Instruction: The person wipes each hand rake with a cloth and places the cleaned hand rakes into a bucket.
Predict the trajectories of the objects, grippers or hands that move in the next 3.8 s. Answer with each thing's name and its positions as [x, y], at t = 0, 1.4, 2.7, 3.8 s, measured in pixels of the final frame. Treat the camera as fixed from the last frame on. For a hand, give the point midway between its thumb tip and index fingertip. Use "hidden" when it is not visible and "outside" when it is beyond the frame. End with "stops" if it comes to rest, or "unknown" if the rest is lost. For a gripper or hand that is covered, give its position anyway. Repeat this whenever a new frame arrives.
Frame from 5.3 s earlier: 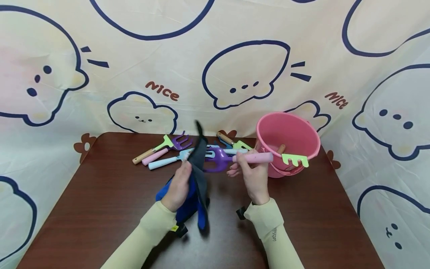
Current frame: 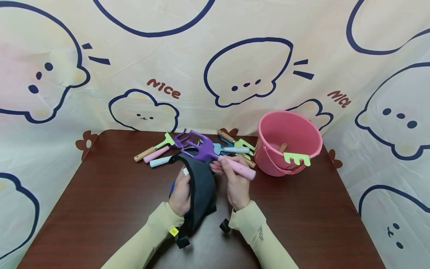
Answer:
blue and gray cloth: [200, 191] [192, 186] hidden [195, 202]
purple rake with pink handle: [218, 158] [209, 158] [219, 178] [218, 167]
left hand: [194, 163] [174, 157] unknown
right hand: [218, 159] [214, 159] [217, 170] [218, 163]

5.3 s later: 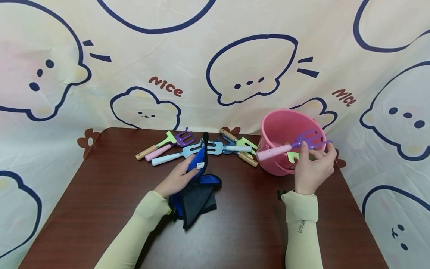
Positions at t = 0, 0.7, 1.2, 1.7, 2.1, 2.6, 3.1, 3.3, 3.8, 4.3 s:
blue and gray cloth: [196, 191] [193, 187] [193, 185] [195, 182] [191, 172] [195, 173] [206, 183] [211, 181] [215, 182] [198, 177]
purple rake with pink handle: [293, 146] [281, 138] stops
light blue hand rake: [225, 149] [225, 149] [225, 149] [225, 150] [229, 144] [220, 152] [218, 156] [231, 150] [229, 151] [239, 146]
left hand: [196, 160] [184, 149] [180, 154] [180, 151] [172, 148] [183, 154] [199, 162] [199, 160] [207, 168] [187, 157]
right hand: [312, 140] [297, 138] [224, 146] [230, 150] [231, 152] [217, 160] [213, 165] [221, 159] [221, 159] [230, 154]

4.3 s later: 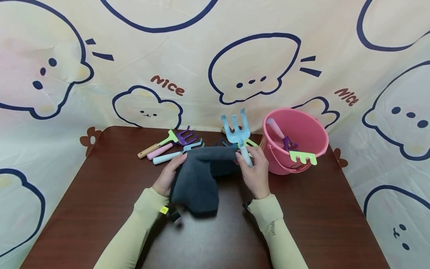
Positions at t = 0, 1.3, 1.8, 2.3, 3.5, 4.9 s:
blue and gray cloth: [200, 176] [193, 174] [175, 165] [198, 173] [191, 171] [204, 178]
light blue hand rake: [241, 145] [203, 164] [203, 164] [204, 162] [205, 170] [208, 161]
left hand: [189, 156] [173, 149] [156, 144] [188, 152] [186, 157] [199, 160]
right hand: [231, 153] [201, 170] [201, 171] [201, 169] [202, 174] [205, 169]

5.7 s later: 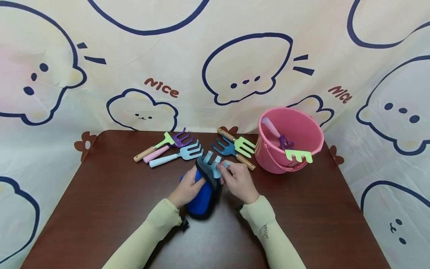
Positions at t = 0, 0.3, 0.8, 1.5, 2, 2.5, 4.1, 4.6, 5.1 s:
blue and gray cloth: [202, 191] [202, 194] [202, 192] [199, 192] [199, 192] [199, 191] hidden [200, 179] [200, 185]
light blue hand rake: [214, 172] [215, 170] [220, 169] [274, 140] [286, 141] [277, 140] stops
dark blue rake with wooden handle: [234, 152] [234, 152] [234, 152] [234, 152] [234, 152] [234, 152] [235, 153] [213, 159] [211, 163]
left hand: [205, 170] [209, 173] [210, 179] [205, 176] stops
right hand: [214, 171] [218, 170] [227, 162] [285, 145] [291, 141] [281, 139] [231, 159] [209, 163] [207, 168]

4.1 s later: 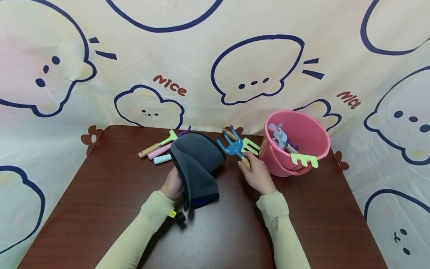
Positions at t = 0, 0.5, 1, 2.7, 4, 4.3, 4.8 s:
blue and gray cloth: hidden [205, 178] [204, 184] [203, 174] [200, 174] [196, 172] [182, 160]
dark blue rake with wooden handle: [240, 154] [218, 159] [217, 163] [218, 162] [212, 162] [213, 167] [219, 165]
right hand: [236, 159] [215, 162] [212, 167] [211, 166] [207, 171] [207, 173] [213, 171]

